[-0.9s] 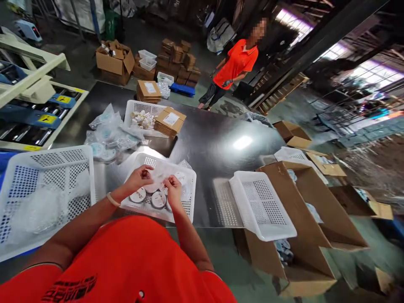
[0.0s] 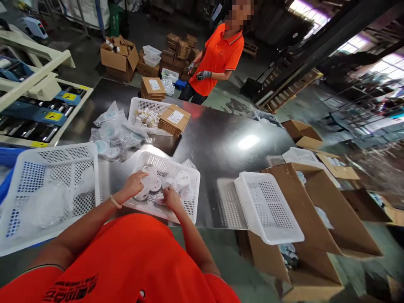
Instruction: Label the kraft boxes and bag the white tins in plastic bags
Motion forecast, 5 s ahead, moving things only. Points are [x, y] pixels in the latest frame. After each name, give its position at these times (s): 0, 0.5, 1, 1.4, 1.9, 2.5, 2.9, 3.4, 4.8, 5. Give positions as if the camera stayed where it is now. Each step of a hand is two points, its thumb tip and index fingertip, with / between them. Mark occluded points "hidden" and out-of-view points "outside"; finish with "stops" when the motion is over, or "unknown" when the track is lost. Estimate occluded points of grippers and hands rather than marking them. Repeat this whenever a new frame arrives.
round white tin: [159, 198] [160, 184] [160, 199] stops
round white tin: hidden hidden hidden hidden [175, 196] [178, 185] [163, 188] [176, 190] hidden hidden
clear plastic bag: [150, 179] [162, 185] [163, 196] [163, 196] [163, 196] [163, 196] [163, 196] [163, 196] hidden hidden
clear plastic bag: hidden hidden hidden hidden [132, 165] [163, 181] [162, 191] [174, 186] hidden hidden
clear plastic bag: hidden hidden hidden hidden hidden hidden hidden [41, 205] [148, 173] [133, 167]
left hand: [139, 184]/[149, 177] [152, 189]/[159, 180] [99, 176]/[105, 173] [89, 173]/[86, 170] [130, 175]/[134, 176] [151, 188]/[156, 185] [159, 191]/[164, 182] [47, 181]/[53, 182] [142, 176]/[137, 179] [137, 171]/[127, 172]
right hand: [163, 198]/[164, 194] [158, 190]/[161, 186] [173, 186]/[175, 186] [169, 181]/[171, 174] [174, 207]/[177, 200] [175, 188]/[174, 184] [165, 198]/[167, 186] [177, 194]/[179, 189] [155, 171]/[153, 173] [152, 177]/[152, 175]

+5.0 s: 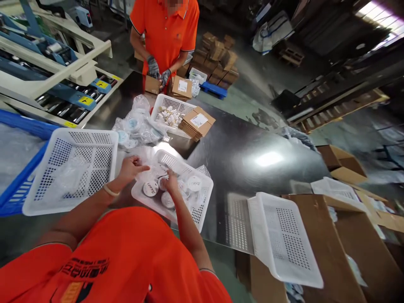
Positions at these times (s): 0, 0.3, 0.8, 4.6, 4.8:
clear plastic bag: [148, 163] [153, 171] [169, 179] hidden hidden
left hand: [152, 168]/[142, 167] [160, 171]/[154, 176] [159, 181]/[163, 181] [153, 165]/[147, 157] [154, 165]/[147, 159]
right hand: [163, 176]/[164, 174] [165, 187]/[167, 180] [168, 183]/[171, 177] [173, 174]/[176, 177] [169, 174]/[173, 177]

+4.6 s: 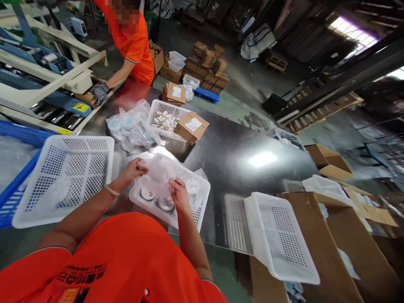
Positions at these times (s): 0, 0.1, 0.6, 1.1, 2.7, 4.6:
round white tin: hidden hidden [159, 174] [169, 166] [155, 175] [168, 178]
clear plastic bag: [158, 175] [160, 174] [149, 169] [154, 169] [156, 172] [170, 177]
left hand: [149, 170]/[143, 162] [150, 170]/[143, 164] [138, 167]/[142, 170] [136, 176]/[147, 169] [149, 170]/[150, 172] [133, 171]/[139, 173]
right hand: [169, 178]/[172, 181] [166, 178]/[170, 181] [163, 170]/[167, 174] [167, 168]/[168, 167] [155, 177]/[155, 175] [144, 191]/[146, 183]

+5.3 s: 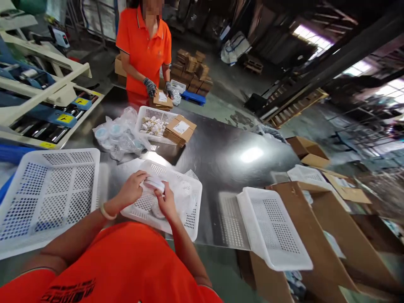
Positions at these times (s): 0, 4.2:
left hand: [139, 187]/[152, 179] [139, 218]/[142, 200]
right hand: [150, 187]/[153, 184] [200, 247]/[211, 238]

